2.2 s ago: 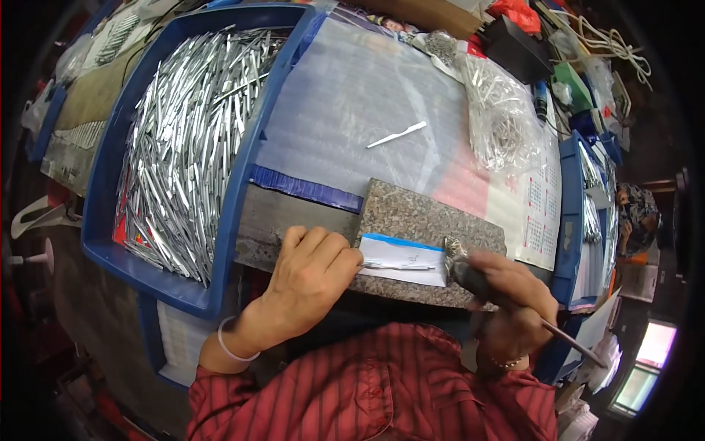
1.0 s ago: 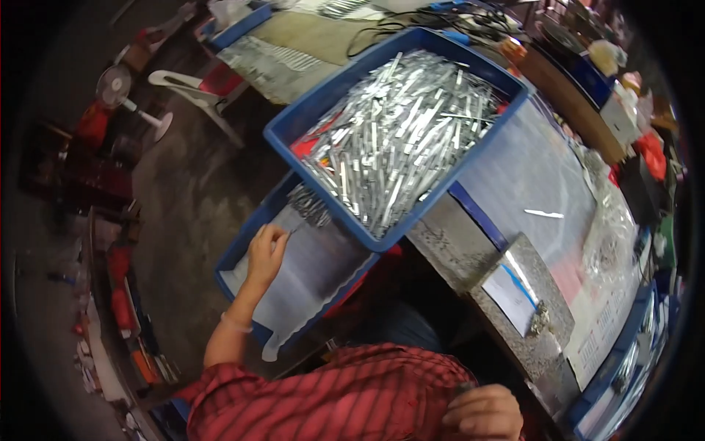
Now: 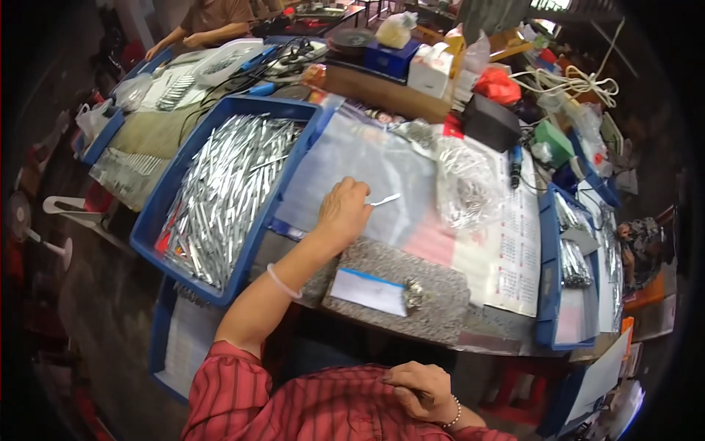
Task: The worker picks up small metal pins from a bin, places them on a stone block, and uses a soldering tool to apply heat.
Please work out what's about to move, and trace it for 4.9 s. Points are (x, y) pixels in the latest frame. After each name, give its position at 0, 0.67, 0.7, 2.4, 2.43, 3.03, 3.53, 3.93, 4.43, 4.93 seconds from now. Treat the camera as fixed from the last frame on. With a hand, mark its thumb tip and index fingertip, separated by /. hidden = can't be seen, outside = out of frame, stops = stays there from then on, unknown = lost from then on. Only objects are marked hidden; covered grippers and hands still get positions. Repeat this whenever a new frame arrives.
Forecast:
black-handled screwdriver-like tool: (404, 352) (423, 310) (424, 311) (410, 343) (409, 344) (395, 367) (428, 309) (389, 291) (459, 313) (403, 307)
slim silver metal piece: (380, 202) (402, 298) (400, 305) (368, 311) (367, 311) (353, 317) (334, 294) (328, 291) (342, 290) (355, 286)
left hand: (367, 207)/(365, 198) (394, 321)/(401, 287) (394, 323)/(403, 295) (349, 297)/(371, 298) (347, 297)/(370, 298) (343, 311)/(356, 310) (314, 301)/(319, 305) (313, 297)/(316, 297) (333, 300)/(337, 290) (339, 295)/(345, 285)
right hand: (391, 388)/(385, 381) (397, 334)/(390, 317) (398, 338)/(391, 320) (391, 333)/(388, 319) (390, 334)/(387, 319) (379, 348)/(372, 332) (395, 310)/(393, 286) (357, 294)/(358, 279) (475, 317)/(434, 298) (363, 302)/(371, 288)

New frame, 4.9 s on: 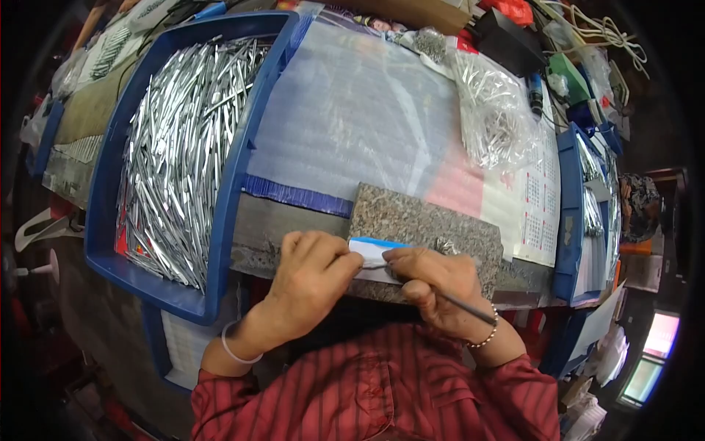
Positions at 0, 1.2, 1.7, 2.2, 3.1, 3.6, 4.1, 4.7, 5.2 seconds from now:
black-handled screwdriver-like tool: (443, 294) (515, 307) (425, 307) (384, 321) (399, 362) (412, 355) (401, 352) (390, 350) (374, 356)
slim silver metal piece: (372, 266) (383, 277) (360, 326) (214, 309) hidden hidden hidden hidden hidden
bunch of silver metal pieces: hidden hidden hidden hidden hidden hidden (157, 223) (161, 233) (133, 235)
left hand: (349, 274)/(357, 263) (332, 288)/(334, 286) (334, 335)/(336, 326) (207, 328)/(210, 327) (145, 242)/(126, 227) (190, 227)/(142, 194) (182, 208)/(140, 188) (173, 206)/(148, 184) (135, 208)/(141, 176)
right hand: (389, 292)/(396, 270) (495, 291)/(473, 273) (393, 316)/(384, 309) (363, 326)/(349, 319) (385, 383)/(374, 387) (397, 371)/(384, 373) (392, 369)/(381, 369) (383, 365)/(373, 362) (379, 371)/(371, 360)

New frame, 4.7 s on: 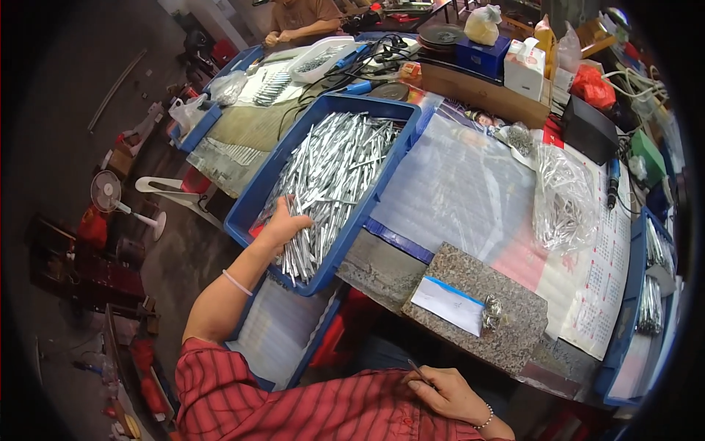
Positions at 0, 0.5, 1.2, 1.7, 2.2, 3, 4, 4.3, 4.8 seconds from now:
black-handled screwdriver-like tool: (424, 377) (410, 378) (415, 380) (418, 381) (426, 374) (418, 382) (401, 382) (470, 367) (475, 365)
bunch of silver metal pieces: (295, 234) (277, 224) (270, 176) (424, 163) (437, 183) (446, 198) stops
left hand: (312, 220)/(297, 199) (285, 209)/(295, 191) (284, 158)/(286, 149) (447, 157)/(444, 134) (451, 184)/(453, 154) (399, 245)/(412, 229) (405, 220)/(423, 207) (419, 241)/(425, 234) (402, 263)/(410, 260)

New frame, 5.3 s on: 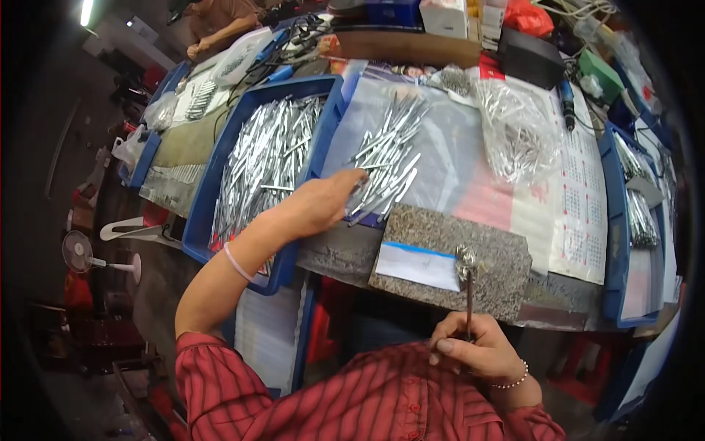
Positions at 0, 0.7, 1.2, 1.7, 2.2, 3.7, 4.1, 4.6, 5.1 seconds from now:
black-handled screwdriver-like tool: (469, 320) (533, 139) (535, 127) (565, 250) (480, 312) (421, 350) (471, 305) (450, 274) (478, 325)
slim silver metal piece: (359, 184) (406, 326) (403, 308) (433, 318) (425, 325) (396, 317) (386, 272) (379, 275) (419, 270)
small shiny metal strip: hidden hidden hidden (523, 262) (434, 298) hidden hidden hidden hidden
left hand: (344, 199)/(362, 177) (405, 323)/(416, 310) (396, 284)/(405, 282) (434, 289)/(449, 281) (417, 301)/(428, 291) (382, 313)/(389, 319) (362, 274)/(366, 282) (359, 281)/(362, 281) (394, 283)/(401, 266)
right hand: (441, 345)/(437, 347) (526, 155)/(527, 154) (531, 142)/(535, 141) (527, 257)/(528, 252) (443, 307)/(443, 298) (420, 331)/(417, 311) (444, 295)/(431, 259) (416, 274)/(418, 260) (424, 293)/(427, 275)

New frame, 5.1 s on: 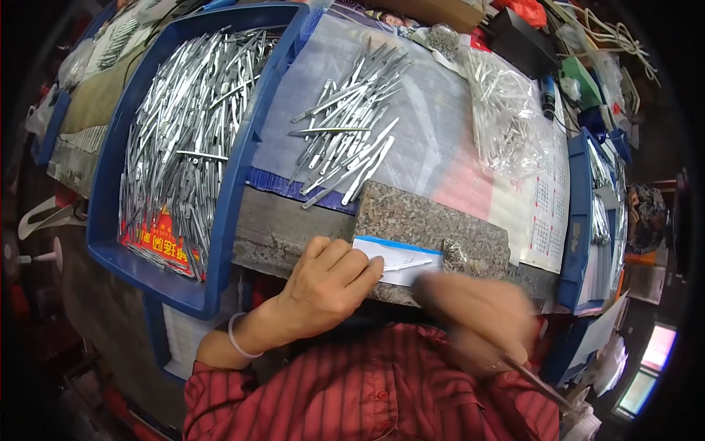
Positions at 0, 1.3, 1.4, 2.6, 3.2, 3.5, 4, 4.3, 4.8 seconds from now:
black-handled screwdriver-like tool: (496, 351) (519, 346) (507, 346) (400, 364) (505, 310) (504, 288) (527, 149) (520, 307) (463, 346)
slim silver metal piece: (397, 268) (351, 327) (330, 332) hidden hidden hidden hidden hidden hidden
slim silver metal piece: hidden hidden hidden (332, 137) (462, 322) (443, 333) (394, 338) (427, 323) (414, 323)
small shiny metal strip: hidden hidden hidden hidden hidden hidden hidden (441, 301) (414, 315)
left hand: (364, 282)/(375, 263) (307, 330)/(304, 327) (289, 336)/(285, 334) (345, 168)/(351, 152) (457, 329)/(467, 312) (437, 356)/(453, 340) (393, 344)/(387, 329) (405, 297)/(421, 288) (388, 302)/(407, 290)
right hand: (426, 313)/(426, 288) (508, 337)/(468, 317) (498, 340)/(463, 326) (392, 370)/(385, 357) (465, 321)/(474, 296) (478, 302)/(477, 297) (523, 155)/(525, 150) (469, 306)/(480, 301) (437, 336)/(435, 325)

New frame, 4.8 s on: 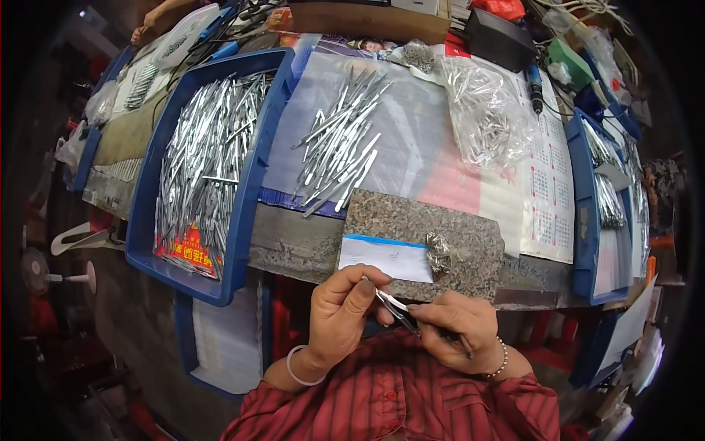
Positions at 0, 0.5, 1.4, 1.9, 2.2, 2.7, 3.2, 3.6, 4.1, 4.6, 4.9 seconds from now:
black-handled screwdriver-like tool: (446, 333) (426, 356) (401, 295) (497, 279) (481, 320) (399, 296) (489, 306) (481, 293) (359, 316) (363, 331) (375, 340)
slim silver metal piece: (393, 308) (382, 306) (345, 268) (357, 264) (386, 266) (353, 256) (384, 260) (371, 287) (313, 334) hidden hidden
left hand: (364, 285)/(386, 277) (365, 290)/(378, 287) (325, 271)/(329, 275) (333, 283)/(335, 269) (359, 273)/(369, 258) (343, 266)/(342, 258) (343, 265)/(345, 259) (328, 295)/(325, 288) (303, 348)/(309, 343) (235, 277)/(231, 271) (244, 297)/(241, 297)
right hand: (423, 324)/(413, 309) (404, 331)/(395, 315) (386, 298)/(375, 262) (497, 277)/(448, 259) (456, 319)/(439, 289) (349, 283)/(359, 265) (447, 283)/(446, 261) (466, 283)/(447, 278) (356, 331)/(342, 300) (357, 334)/(351, 328) (369, 344)/(358, 336)

